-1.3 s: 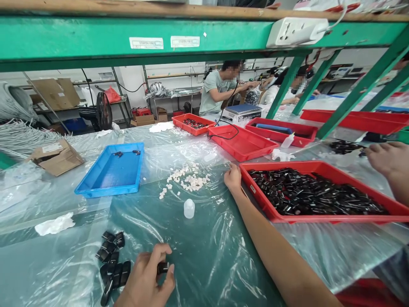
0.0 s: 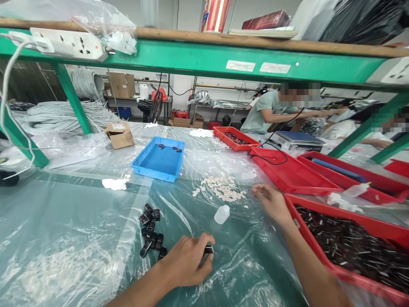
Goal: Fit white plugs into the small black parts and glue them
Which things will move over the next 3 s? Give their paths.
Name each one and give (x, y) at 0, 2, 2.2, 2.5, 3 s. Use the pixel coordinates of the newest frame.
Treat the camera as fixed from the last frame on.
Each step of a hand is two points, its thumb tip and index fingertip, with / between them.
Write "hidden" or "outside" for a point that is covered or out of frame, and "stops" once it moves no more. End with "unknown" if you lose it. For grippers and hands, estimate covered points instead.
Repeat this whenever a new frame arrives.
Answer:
right hand: (248, 189)/(250, 192) (214, 249)/(214, 256) (214, 249)/(215, 257) (214, 251)/(215, 254) (214, 246)/(215, 249)

